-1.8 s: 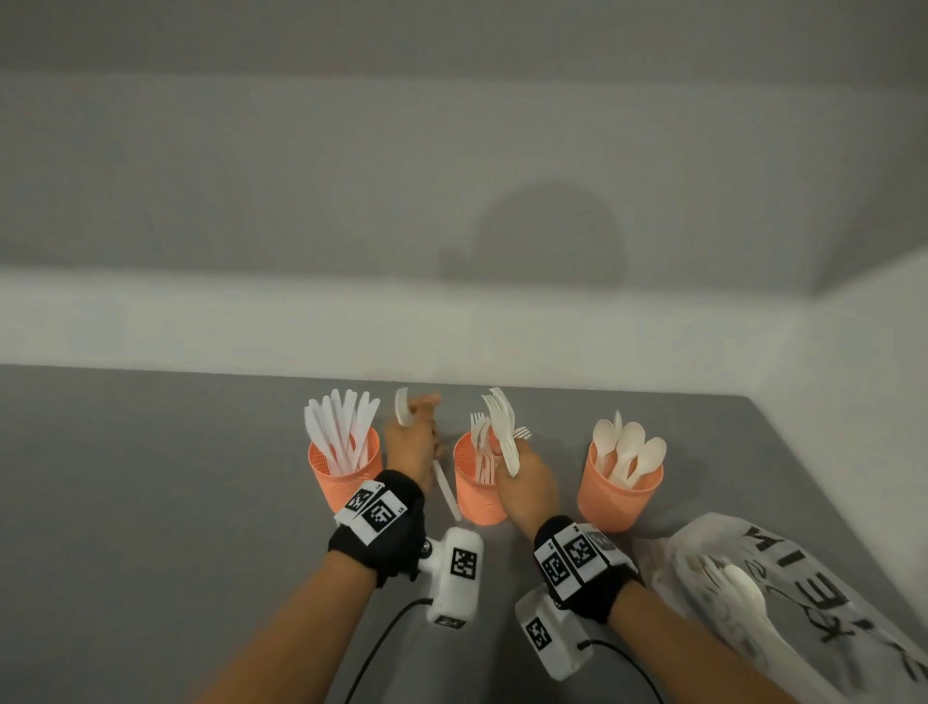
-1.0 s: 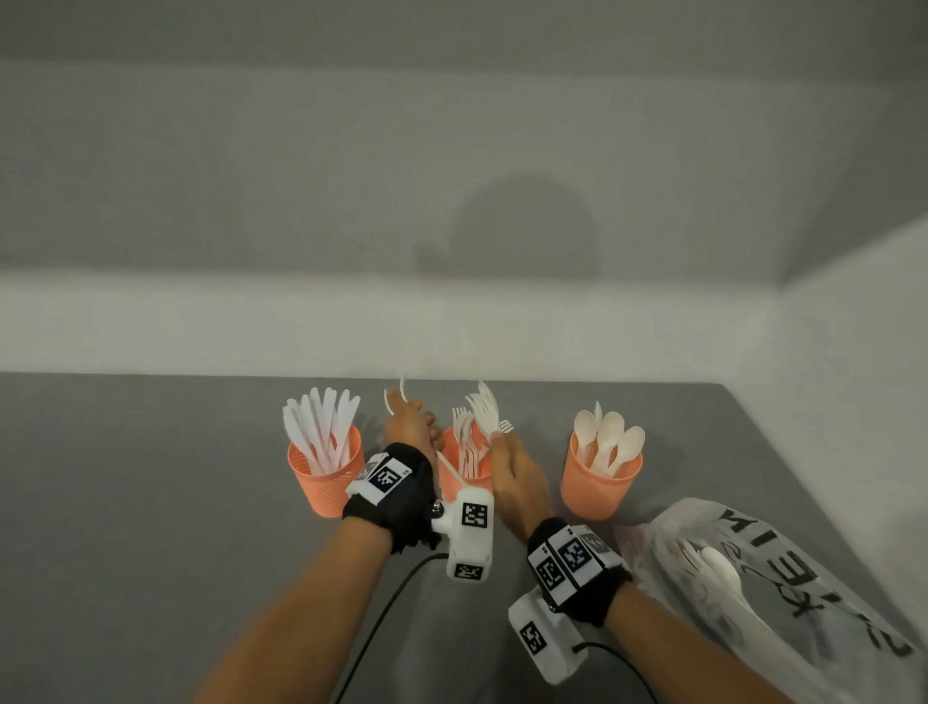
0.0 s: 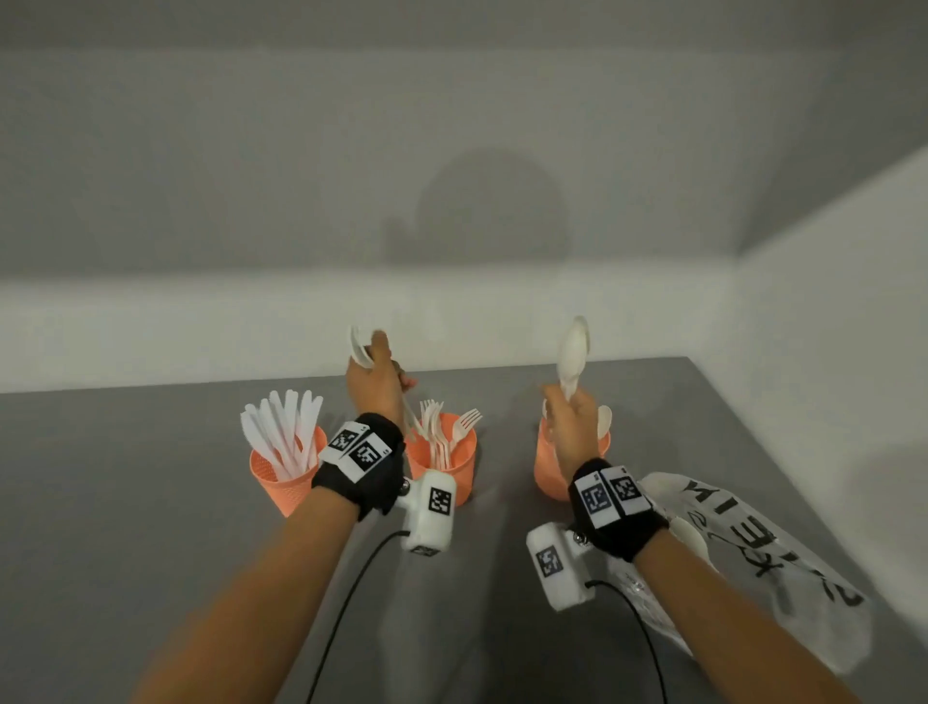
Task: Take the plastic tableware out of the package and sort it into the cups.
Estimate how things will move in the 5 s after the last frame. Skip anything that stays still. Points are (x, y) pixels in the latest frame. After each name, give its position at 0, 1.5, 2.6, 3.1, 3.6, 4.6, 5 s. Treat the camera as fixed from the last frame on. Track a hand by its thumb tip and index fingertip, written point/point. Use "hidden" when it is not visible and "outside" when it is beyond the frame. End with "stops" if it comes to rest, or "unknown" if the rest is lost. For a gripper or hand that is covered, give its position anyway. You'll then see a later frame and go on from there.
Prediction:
printed translucent plastic bag: (754, 569) (754, 569) (731, 593) (787, 615) (776, 610) (751, 591) (751, 591)
bunch of mixed white cutlery: hidden hidden (665, 548) (718, 568) (695, 568) (792, 480) (583, 472)
left hand: (378, 335)/(395, 355) (456, 394)/(424, 374) (628, 576)/(637, 532) (659, 554)/(681, 528) (663, 565)/(672, 535) (649, 499)/(666, 504) (502, 471)/(563, 514)
right hand: (537, 382)/(541, 413) (541, 410)/(576, 378) (662, 595)/(681, 538) (718, 591)/(720, 562) (698, 596)/(715, 573) (754, 457)/(768, 470) (551, 453)/(560, 455)

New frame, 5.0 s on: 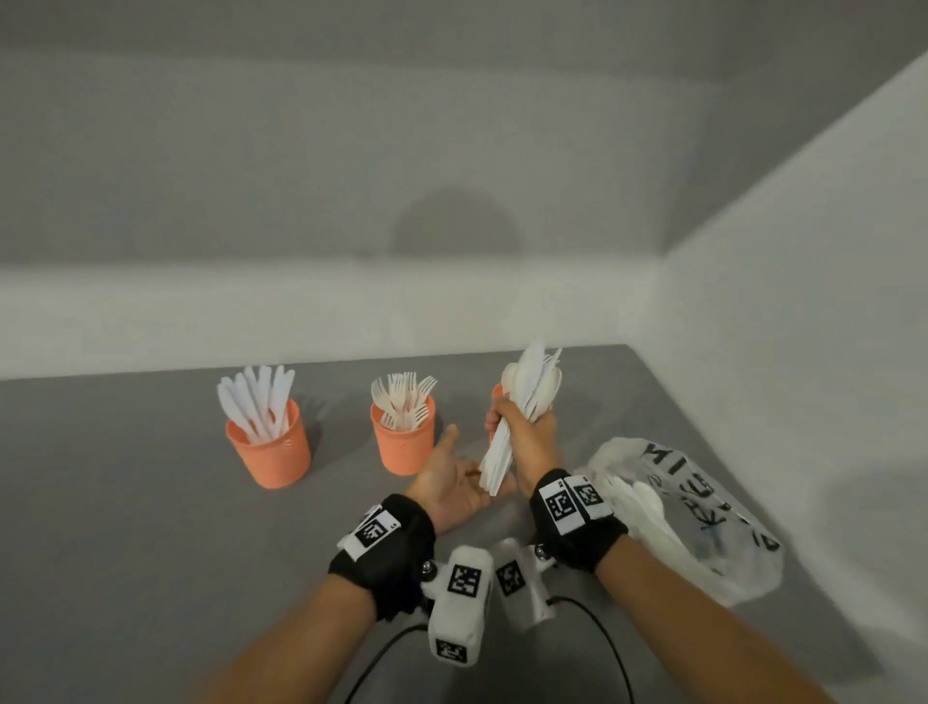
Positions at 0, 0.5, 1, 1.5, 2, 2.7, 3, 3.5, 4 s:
bunch of mixed white cutlery: (518, 417) (363, 424) (350, 425) (387, 417) (396, 421) (395, 426) (402, 420) (395, 425) (395, 417)
bunch of white plastic knives: hidden hidden hidden hidden (356, 388) (329, 395) (339, 423) (322, 414) (325, 408)
left hand: (452, 422)/(504, 458) (391, 423)/(385, 420) (372, 393)/(381, 409) (363, 373)/(357, 381) (350, 372)/(357, 381) (352, 367)/(353, 376) (352, 376)/(355, 385) (345, 369)/(344, 385) (332, 368)/(340, 384)
right hand: (492, 403)/(499, 402) (362, 430)/(353, 423) (326, 451)/(325, 448) (356, 427)/(359, 424) (371, 414)/(369, 430) (367, 424)/(364, 434) (382, 408)/(382, 429) (380, 403)/(363, 424) (369, 405)/(357, 421)

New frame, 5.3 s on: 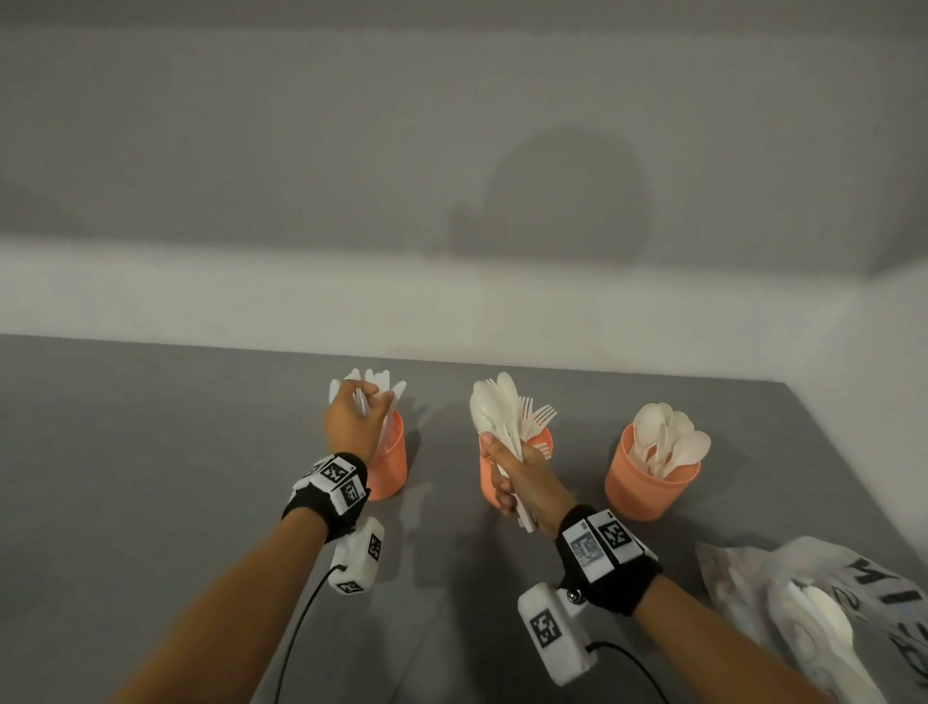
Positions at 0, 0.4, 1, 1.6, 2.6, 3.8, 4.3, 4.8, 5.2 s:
bunch of mixed white cutlery: (505, 443) (496, 452) (520, 455) (524, 450) (539, 454) (585, 476) (746, 415) (690, 446) hidden
small bunch of white forks: hidden hidden hidden hidden (450, 434) (548, 419) (475, 356) (504, 413) hidden
left hand: (392, 389)/(381, 395) (485, 396)/(482, 397) (517, 390)/(515, 403) (500, 395)/(484, 397) (464, 390)/(460, 400) (593, 412)/(571, 412) (482, 293)/(490, 325) (514, 389)/(512, 399) (539, 405)/(522, 400)
right hand: (485, 434)/(483, 457) (474, 433)/(484, 469) (499, 433)/(484, 454) (499, 431)/(493, 444) (528, 436)/(500, 442) (563, 454)/(542, 428) (747, 410)/(754, 382) (689, 432)/(692, 402) (652, 424)/(646, 407)

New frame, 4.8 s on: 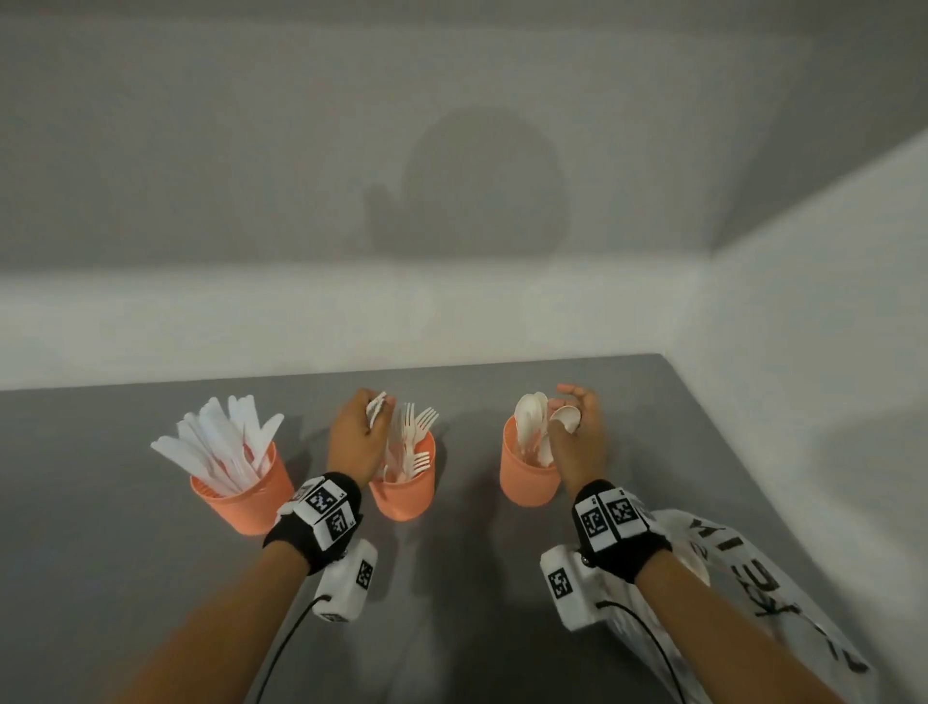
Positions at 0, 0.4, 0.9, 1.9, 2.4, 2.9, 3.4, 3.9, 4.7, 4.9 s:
printed translucent plastic bag: (754, 599) (754, 599) (754, 599) (729, 649) (720, 613) (712, 629) (703, 630) (701, 631) (716, 671) (722, 641)
bunch of mixed white cutlery: hidden hidden hidden (679, 589) (659, 576) (642, 589) (640, 587) (646, 582) (743, 583) (783, 540)
left hand: (388, 398)/(388, 408) (409, 412)/(400, 407) (430, 428)/(397, 392) (663, 565)/(654, 554) (619, 559)/(643, 541) (618, 593)/(633, 568) (609, 597)/(627, 564) (616, 585)/(628, 550) (638, 592)/(645, 548) (641, 563)/(655, 543)
right hand: (556, 418)/(557, 389) (517, 416)/(522, 397) (498, 425)/(523, 393) (691, 639)/(700, 588) (674, 606)/(673, 553) (644, 628)/(661, 569) (639, 628)/(660, 587) (653, 618)/(669, 589) (707, 597)/(710, 585) (744, 524)/(757, 538)

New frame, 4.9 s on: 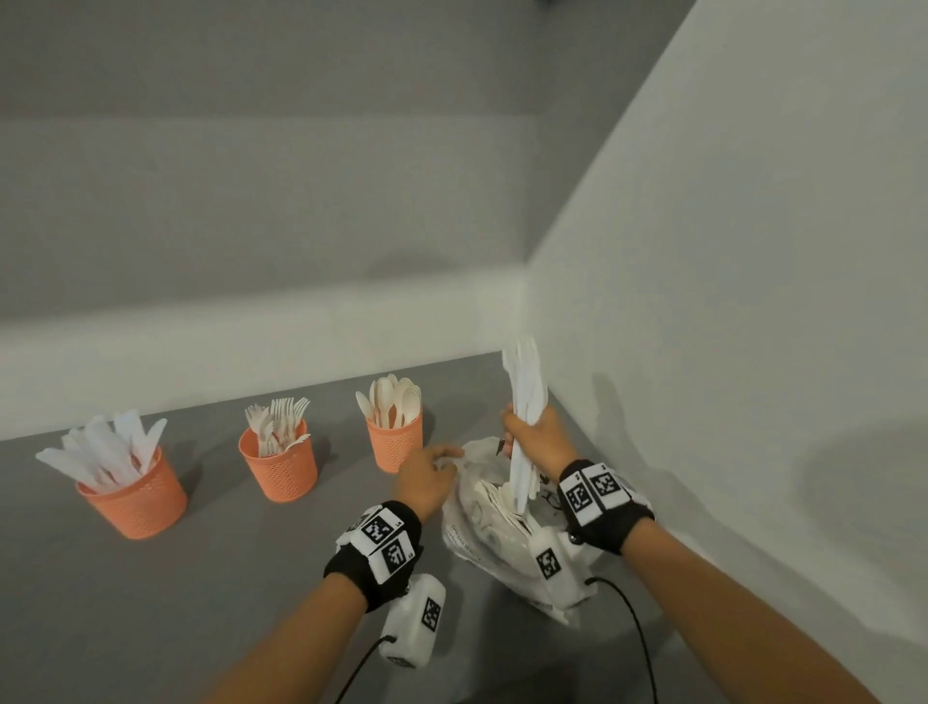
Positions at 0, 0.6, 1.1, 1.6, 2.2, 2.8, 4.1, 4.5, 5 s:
bunch of mixed white cutlery: (523, 418) (366, 429) (254, 489) (239, 478) (259, 461) (269, 449) (265, 429) (212, 440) (235, 432)
thick bunch of white plastic knives: hidden hidden hidden hidden (190, 462) (207, 453) (163, 433) (193, 439) (179, 437)
left hand: (449, 463)/(463, 451) (325, 436)/(378, 472) (275, 446)/(281, 452) (240, 458)/(219, 479) (178, 439)/(194, 438) (243, 432)/(242, 442) (181, 403)/(183, 417) (236, 412)/(229, 438) (205, 386)/(216, 430)
right hand: (504, 415)/(505, 418) (346, 438)/(345, 431) (234, 518)/(221, 498) (206, 489)/(214, 483) (225, 457)/(235, 453) (244, 448)/(241, 458) (250, 426)/(240, 454) (183, 450)/(203, 471) (235, 413)/(218, 441)

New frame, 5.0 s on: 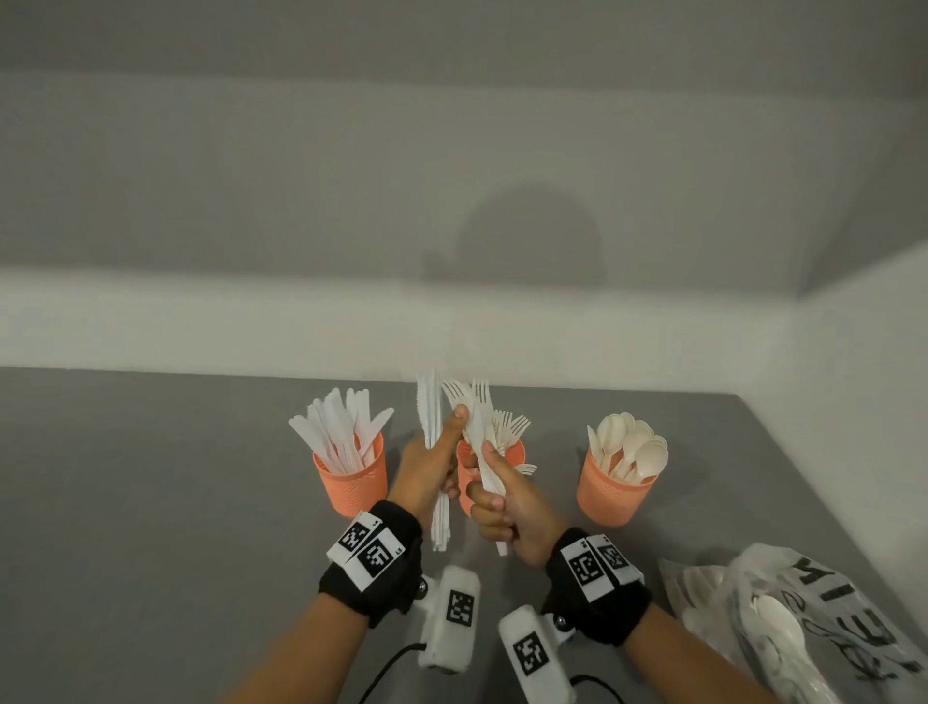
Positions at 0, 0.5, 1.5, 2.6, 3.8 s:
bunch of mixed white cutlery: (484, 462) (489, 462) (494, 461) (502, 450) (565, 462)
thick bunch of white plastic knives: (435, 457) (452, 419) (357, 405) hidden hidden
small bunch of white forks: hidden hidden hidden (484, 412) (514, 460)
left hand: (466, 405)/(470, 458) (489, 422)/(476, 430) (376, 377)/(376, 397) (482, 410)/(478, 417) (530, 446)/(547, 459)
right hand: (485, 439)/(467, 469) (473, 457)/(466, 481) (489, 458)/(469, 464) (497, 432)/(480, 444) (564, 463)/(543, 473)

